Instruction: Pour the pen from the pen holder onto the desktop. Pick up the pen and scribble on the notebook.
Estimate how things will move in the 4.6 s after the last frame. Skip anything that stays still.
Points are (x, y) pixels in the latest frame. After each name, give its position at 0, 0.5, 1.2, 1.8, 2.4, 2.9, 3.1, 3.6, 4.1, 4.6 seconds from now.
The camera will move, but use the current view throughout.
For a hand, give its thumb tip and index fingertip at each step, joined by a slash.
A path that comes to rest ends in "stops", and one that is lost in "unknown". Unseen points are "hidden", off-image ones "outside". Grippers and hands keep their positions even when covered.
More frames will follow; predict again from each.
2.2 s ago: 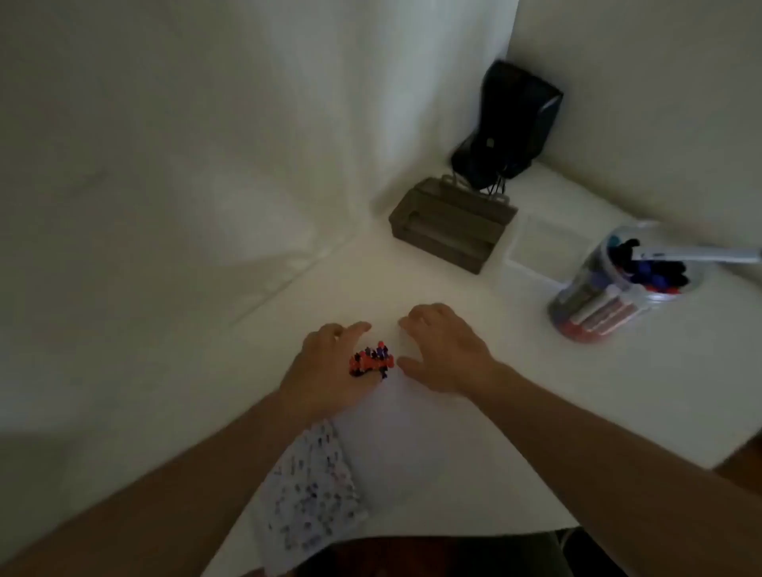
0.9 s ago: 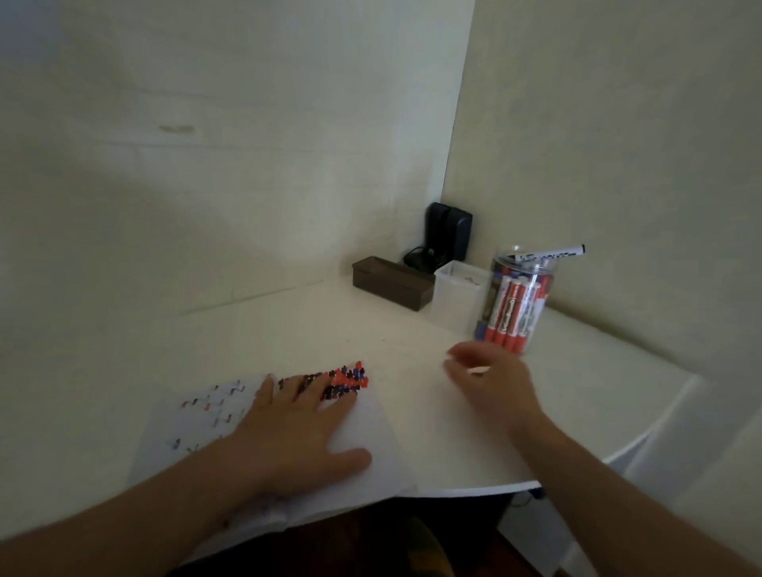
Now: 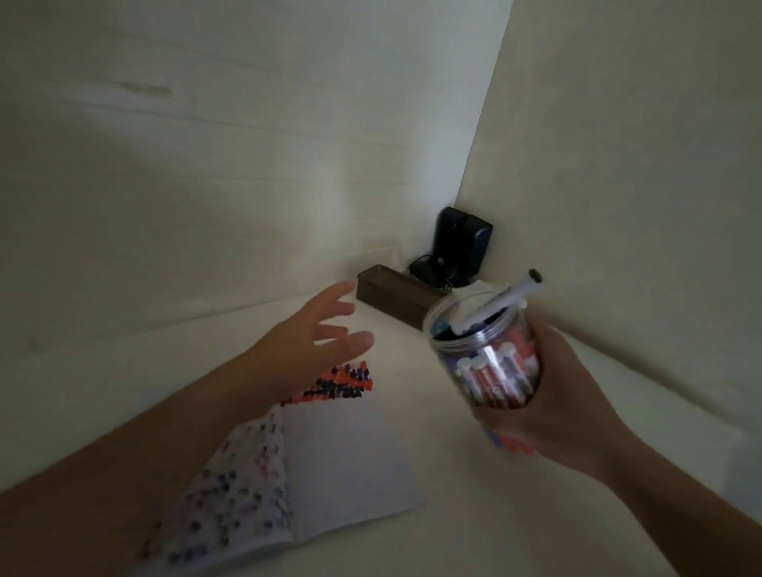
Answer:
clear plastic pen holder jar: (491, 369) (317, 319) (334, 306) (404, 283) (421, 257) (480, 249) (514, 268) (554, 342) (523, 345) (523, 345)
bunch of whiteboard markers: (494, 378) (302, 333) (289, 325) (283, 333) (277, 341) (291, 338) (290, 339) (295, 344) (294, 342) (259, 337)
red whiteboard marker: hidden hidden hidden hidden hidden (341, 352) (341, 352) (341, 352) (329, 339) (316, 326)
thick white marker with black ends: (497, 302) (201, 444) stops
left hand: (379, 337)/(361, 285) (288, 384)/(249, 291) (279, 362)/(244, 299) (266, 360)/(240, 303) (265, 381)/(280, 320) (275, 374)/(279, 339) (271, 374)/(278, 341) (263, 367)/(271, 342) (253, 353)/(260, 339) (282, 420)/(297, 390)
right hand: (475, 423)/(493, 329) (329, 355)/(266, 285) (347, 340)/(298, 274) (426, 313)/(369, 260) (441, 288)/(377, 233) (518, 280)/(473, 221) (536, 318)/(532, 228) (520, 358)/(574, 333) (397, 386)/(408, 374) (340, 336)/(321, 341)

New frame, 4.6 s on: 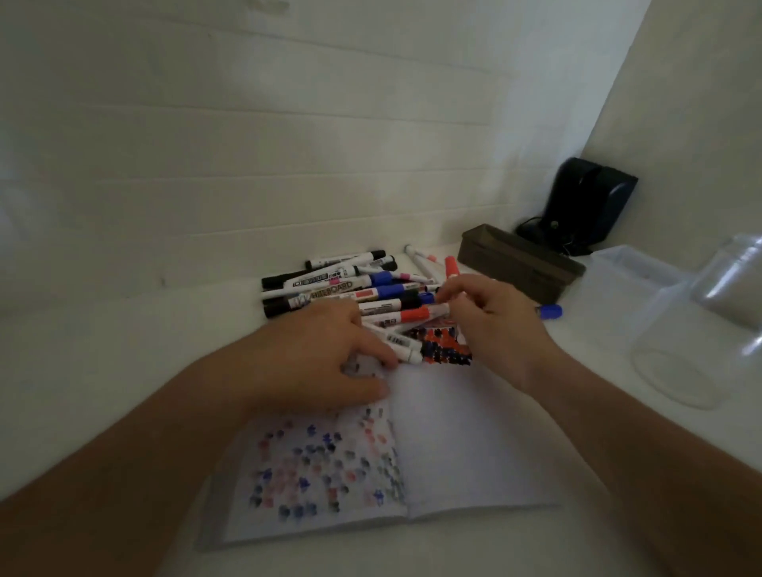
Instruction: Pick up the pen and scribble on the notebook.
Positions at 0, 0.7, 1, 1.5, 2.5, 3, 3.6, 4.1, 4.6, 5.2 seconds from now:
bunch of whiteboard markers: (363, 292) (386, 285) (385, 282) (373, 290) stops
open notebook with colored scribbles: (393, 422) (387, 446) (381, 455) stops
red whiteboard marker: (454, 276) (480, 326) (514, 295) (443, 323) (534, 293) (531, 338) (536, 353) (539, 355) (534, 357) (553, 337)
left hand: (392, 383)/(405, 352) (390, 379)/(406, 344) (389, 308)/(369, 306) (415, 335)/(415, 324) (421, 425)/(424, 358) (428, 417)/(452, 393) (445, 446)/(489, 408) (446, 448)/(489, 408) (446, 447)/(490, 407) (433, 388)/(471, 371)
right hand: (454, 297)/(432, 300) (426, 354)/(434, 336) (483, 268)/(458, 292) (433, 309)/(423, 310) (501, 279)/(516, 298) (491, 358)/(498, 353) (482, 363)/(503, 371) (482, 363)/(505, 371) (479, 366)/(501, 373) (495, 344)/(521, 349)

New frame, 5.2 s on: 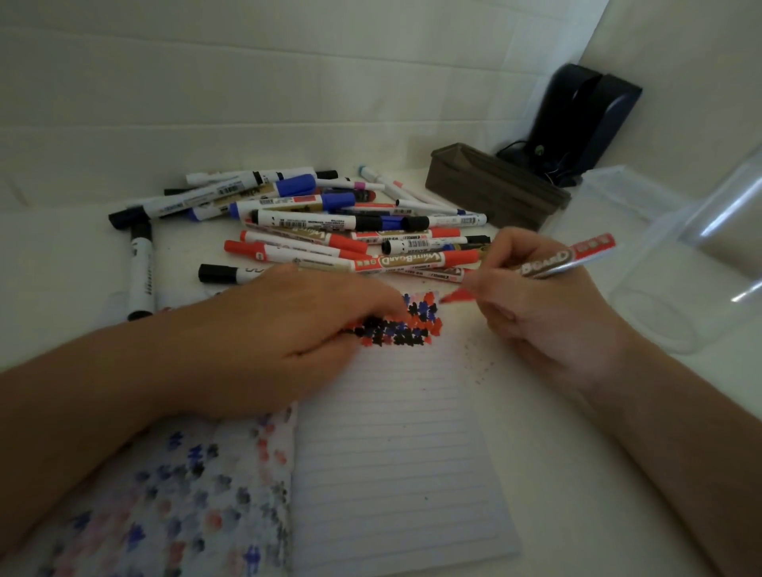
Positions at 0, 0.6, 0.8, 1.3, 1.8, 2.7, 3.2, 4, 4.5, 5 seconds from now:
red whiteboard marker: (530, 269) (422, 294) (428, 290) (415, 278) (596, 211) (632, 225) stops
white marker with black cap and W logo: (260, 275) hidden hidden hidden hidden (329, 275) (366, 251) (422, 275) (562, 257) (520, 282)
left hand: (372, 335)/(424, 313) (361, 318)/(366, 292) (369, 307)/(370, 294) (360, 282)/(367, 283) (359, 286)/(385, 235) (325, 265)/(325, 264) (342, 263)/(359, 234) (360, 283)/(388, 244) (390, 382)/(402, 308) (388, 378)/(398, 306)
right hand: (458, 281)/(488, 286) (463, 278)/(422, 277) (429, 281)/(437, 288) (421, 269)/(423, 297) (630, 228)/(627, 204) (408, 250)/(401, 195) (393, 239)/(393, 249) (377, 261)/(402, 277) (446, 289)/(485, 288) (434, 306)/(464, 310)

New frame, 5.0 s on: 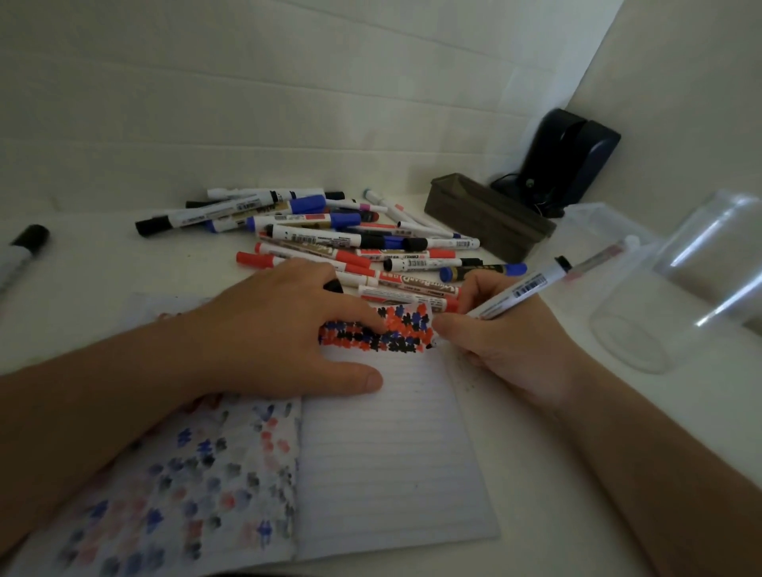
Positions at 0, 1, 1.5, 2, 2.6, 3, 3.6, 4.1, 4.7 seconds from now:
white marker with black cap and W logo: (506, 299) (508, 298) (503, 300) (484, 288) (430, 298) (431, 292) (406, 257) (510, 204) hidden
left hand: (388, 379)/(398, 317) (387, 381)/(398, 316) (390, 380)/(400, 317) (366, 305)/(370, 282) (370, 309)/(384, 286) (367, 296)/(386, 272) (352, 255)/(368, 231) (332, 267)/(351, 223) (332, 274)/(357, 257)
right hand: (429, 318)/(456, 322) (435, 316)/(469, 323) (434, 313)/(466, 324) (499, 266)/(453, 279) (435, 293)/(437, 292) (444, 284)/(430, 285) (415, 247)/(395, 253) (513, 211)/(495, 225) (424, 241)/(413, 236)

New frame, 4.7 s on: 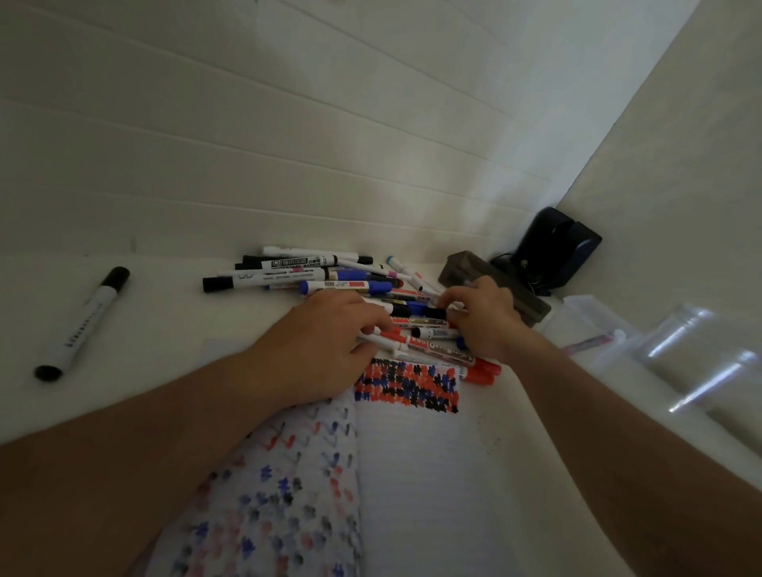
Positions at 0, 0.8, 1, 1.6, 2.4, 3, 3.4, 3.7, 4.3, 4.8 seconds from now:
white marker with black cap: (455, 312) (440, 281) (419, 323) (471, 363) (518, 347) (517, 365) (516, 366) (512, 367) (512, 367) (503, 361)
left hand: (380, 338)/(400, 324) (378, 339)/(396, 321) (395, 327)/(390, 274) (434, 368)/(437, 357) (455, 404)/(447, 336) (433, 438)/(427, 381) (434, 435)/(428, 380) (432, 436)/(426, 379) (427, 418)/(428, 370) (406, 370)/(419, 351)
right hand: (444, 311)/(435, 305) (443, 284)/(440, 278) (430, 323)/(414, 311) (443, 343)/(454, 356) (503, 328)/(498, 337) (465, 381)/(497, 386) (466, 380)/(491, 386) (464, 384)/(486, 390) (463, 380)/(487, 388) (497, 349)/(478, 354)

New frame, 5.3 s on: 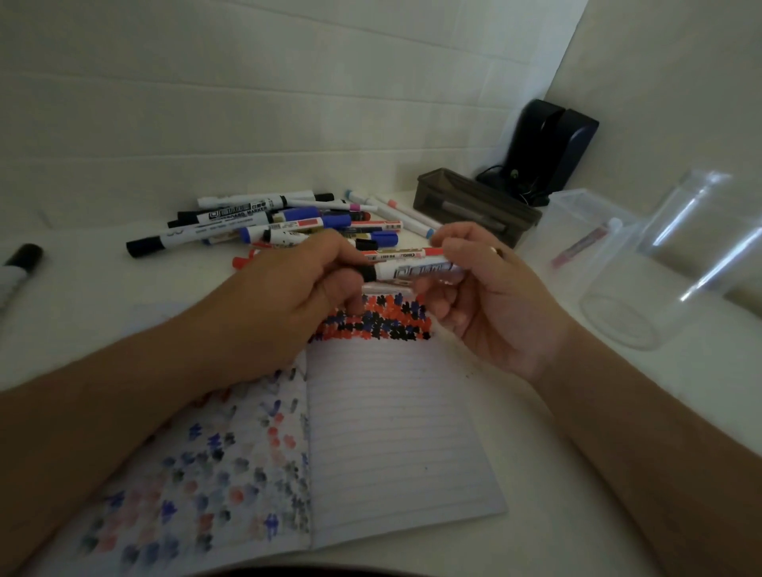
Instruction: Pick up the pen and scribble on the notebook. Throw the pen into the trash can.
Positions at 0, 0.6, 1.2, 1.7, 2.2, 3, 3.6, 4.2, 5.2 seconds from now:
white marker with black cap: (426, 269) outside outside hidden hidden hidden hidden hidden hidden
black and gold marker with blue cap: hidden (477, 261) (477, 261) (477, 261) (464, 267) (404, 262) (424, 263) (521, 275) (500, 298)
left hand: (362, 274)/(371, 277) (734, 508)/(758, 482) outside outside (266, 219)/(283, 212) (379, 282)/(388, 217) (385, 282)/(385, 269) (424, 377)/(429, 303) (430, 392)/(431, 310)
right hand: (438, 247)/(428, 248) outside outside outside (484, 256)/(459, 233) (380, 258)/(356, 236) (380, 265)/(394, 258) (476, 291)/(477, 286) (439, 309)/(460, 314)

